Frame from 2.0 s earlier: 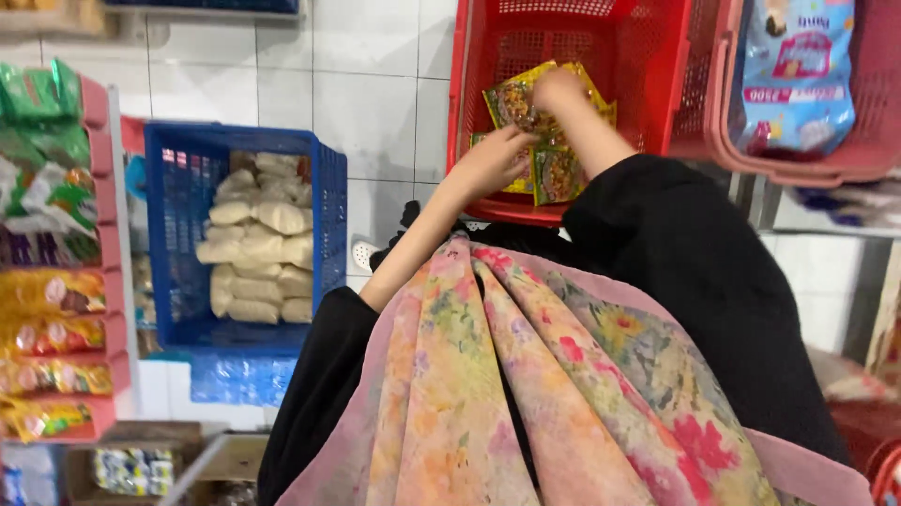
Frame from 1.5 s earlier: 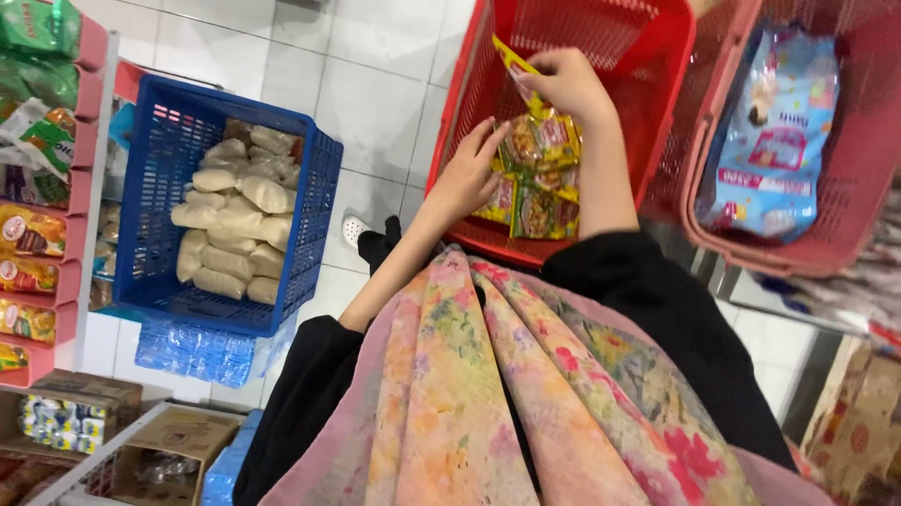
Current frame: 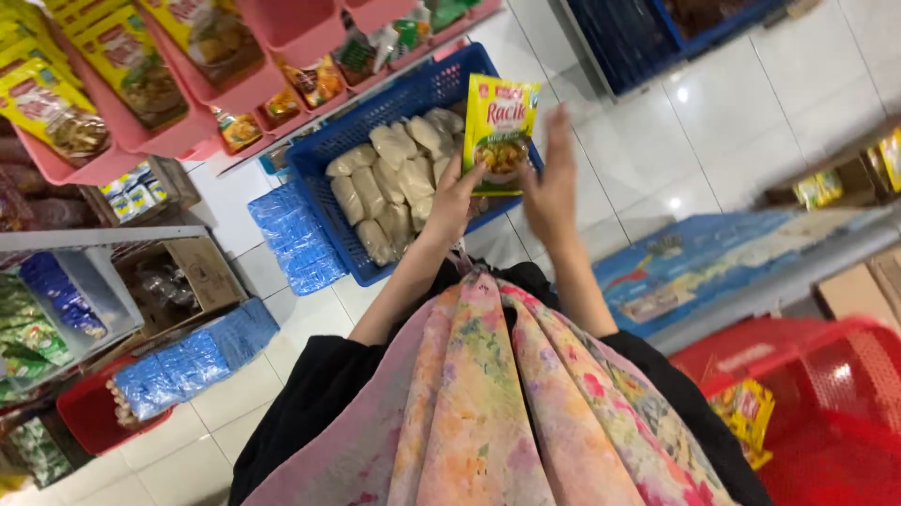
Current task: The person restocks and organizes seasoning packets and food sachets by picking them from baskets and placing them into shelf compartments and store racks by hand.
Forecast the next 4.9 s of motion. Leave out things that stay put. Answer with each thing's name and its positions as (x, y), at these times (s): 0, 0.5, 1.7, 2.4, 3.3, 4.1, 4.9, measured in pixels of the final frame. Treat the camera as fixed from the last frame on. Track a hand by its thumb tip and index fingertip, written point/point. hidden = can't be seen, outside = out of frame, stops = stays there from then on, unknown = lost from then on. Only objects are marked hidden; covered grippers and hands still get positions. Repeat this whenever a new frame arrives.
yellow Racik Sayur Asem seasoning packet: (498, 134) (430, 87) outside outside stops
yellow Racik Sayur Asem seasoning packet: hidden hidden hidden hidden (741, 382) (746, 367) (846, 441)
left hand: (479, 164)/(477, 140) (420, 119)/(404, 93) (408, 44)/(397, 3) (535, 188)/(553, 167) (675, 424)/(676, 410) (698, 421)/(697, 401) (771, 405)/(781, 417)
right hand: (519, 163)/(545, 114) (466, 125)/(458, 113) outside (741, 232)/(747, 224) (703, 377)/(732, 379) (719, 372)/(724, 349) (850, 505)/(855, 490)

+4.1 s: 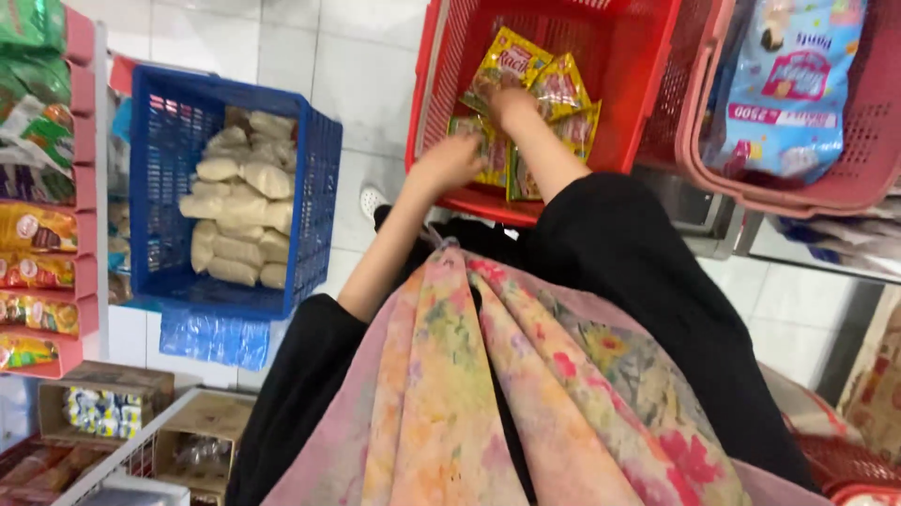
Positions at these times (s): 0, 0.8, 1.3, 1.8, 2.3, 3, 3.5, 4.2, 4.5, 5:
yellow Racik Sayur Asem seasoning packet: (507, 70) (453, 57) (307, 133) (165, 156) outside outside outside outside outside outside
left hand: (484, 161)/(477, 144) (413, 96)/(470, 89) (332, 130)/(360, 116) (233, 173)/(245, 157) (36, 190)/(52, 156) outside outside outside outside (148, 149)/(140, 123)
right hand: (494, 100)/(479, 77) (498, 105)/(487, 88) (372, 158)/(376, 91) (252, 158)/(245, 132) (15, 233)/outside outside outside outside outside (170, 67)/(149, 51)

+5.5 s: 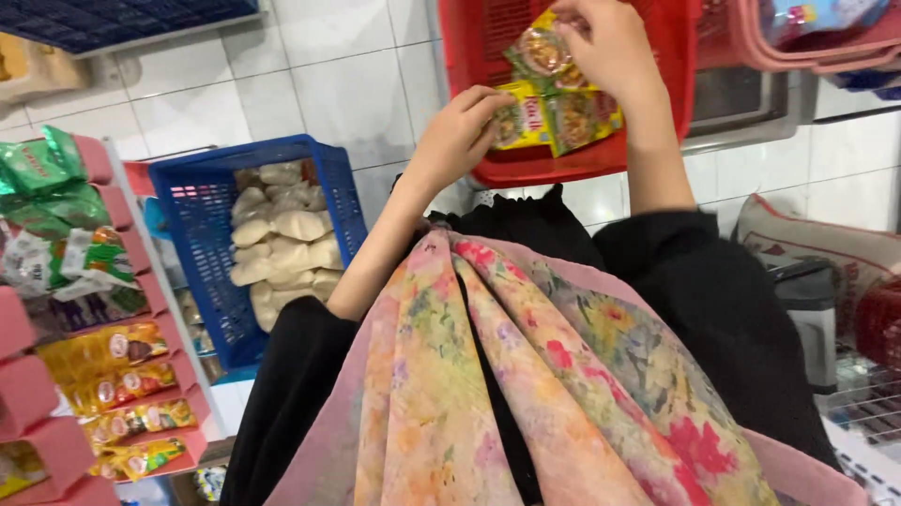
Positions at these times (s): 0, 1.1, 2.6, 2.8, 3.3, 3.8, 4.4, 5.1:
yellow Racik Sayur Asem seasoning packet: (546, 46) (577, 49) (57, 275) (29, 316) outside outside outside outside
left hand: (495, 122)/(509, 98) (525, 123)/(506, 104) (35, 335)/(58, 275) (29, 369)/(46, 315) (37, 307)/(25, 308) outside (3, 297)/outside (27, 310)/outside
right hand: (565, 29)/(561, 8) (532, 59)/(532, 54) (70, 317)/outside (130, 353)/(46, 358) (37, 265)/(33, 263) outside outside (8, 323)/outside

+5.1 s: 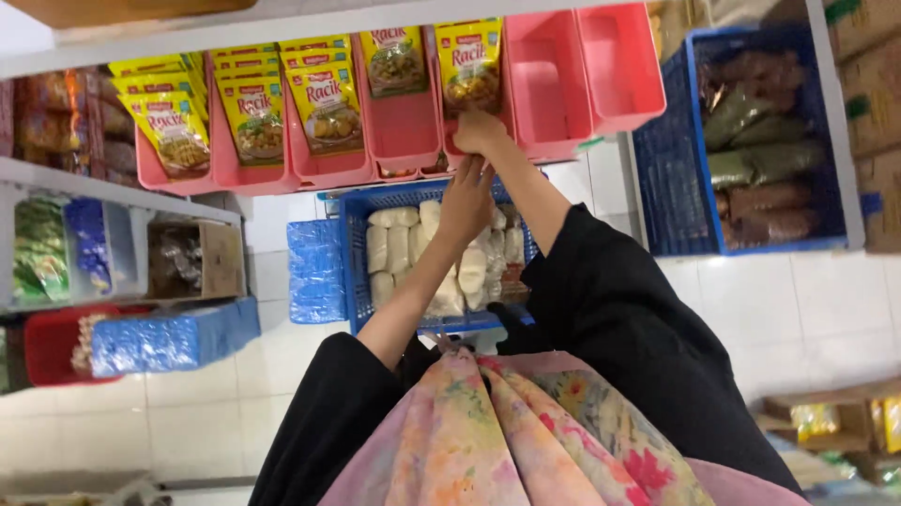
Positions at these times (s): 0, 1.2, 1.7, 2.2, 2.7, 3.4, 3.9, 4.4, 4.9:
yellow Racik Sayur Asem seasoning packet: (469, 66) (479, 101) stops
left hand: (485, 195)/(491, 160) outside outside outside outside outside outside outside outside
right hand: (459, 134)/(459, 116) outside outside outside outside outside outside outside outside

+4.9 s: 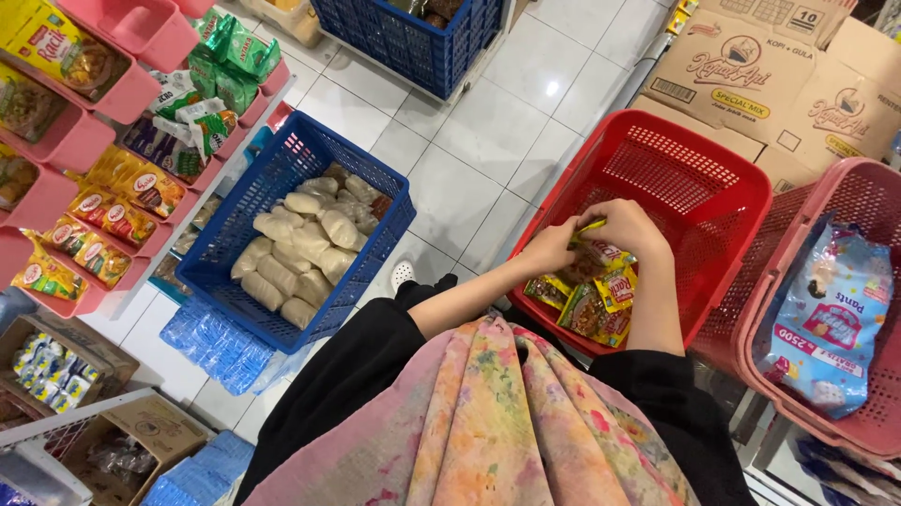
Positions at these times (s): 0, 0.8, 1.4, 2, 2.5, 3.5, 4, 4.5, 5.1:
yellow Racik Sayur Lodeh seasoning packet: (594, 246) (539, 212) (362, 106) (195, 55) outside (133, 15) (31, 68) outside (12, 114)
left hand: (578, 253)/(586, 216) (528, 228)/(543, 224) (401, 166)/(413, 145) (287, 145)/(291, 140) (148, 94)/(170, 77) (229, 79)/(202, 85) (146, 153)/(136, 154) (80, 173)/(48, 157) (91, 181)/(38, 150)
right hand: (585, 235)/(581, 221) (560, 194)/(574, 150) (444, 182)/(452, 145) (296, 121)/(303, 88) (206, 38)/(194, 12) (224, 22)/(223, 44) (163, 98)/(146, 95) (89, 89)/(69, 61) (66, 105)/(60, 100)

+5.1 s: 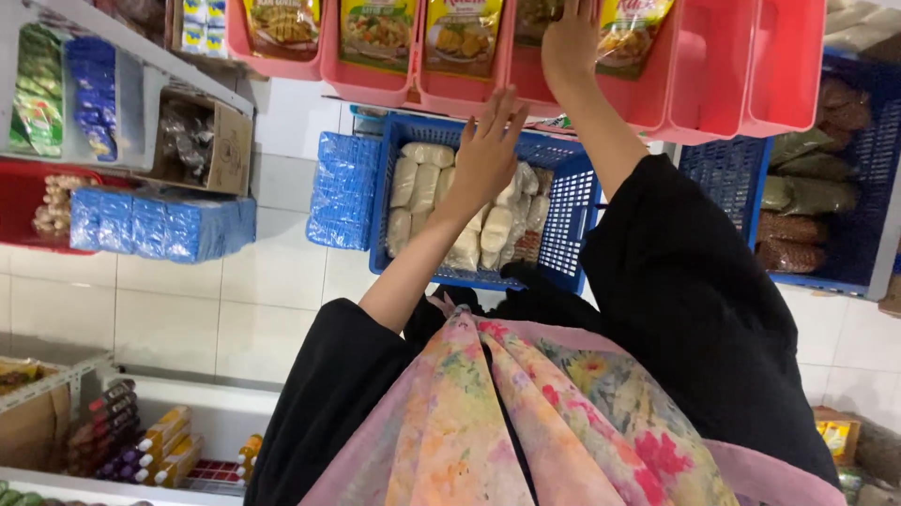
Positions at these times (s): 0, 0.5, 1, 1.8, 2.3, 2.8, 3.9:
yellow Racik Sayur Lodeh seasoning packet: (541, 20) hidden hidden outside stops
left hand: (503, 149)/(523, 103) (512, 163)/(531, 121) (579, 369)/(597, 360) outside outside outside outside/(671, 505)
right hand: (559, 27)/(562, 18) (578, 119)/(574, 89) (676, 449)/(681, 435) outside outside outside outside

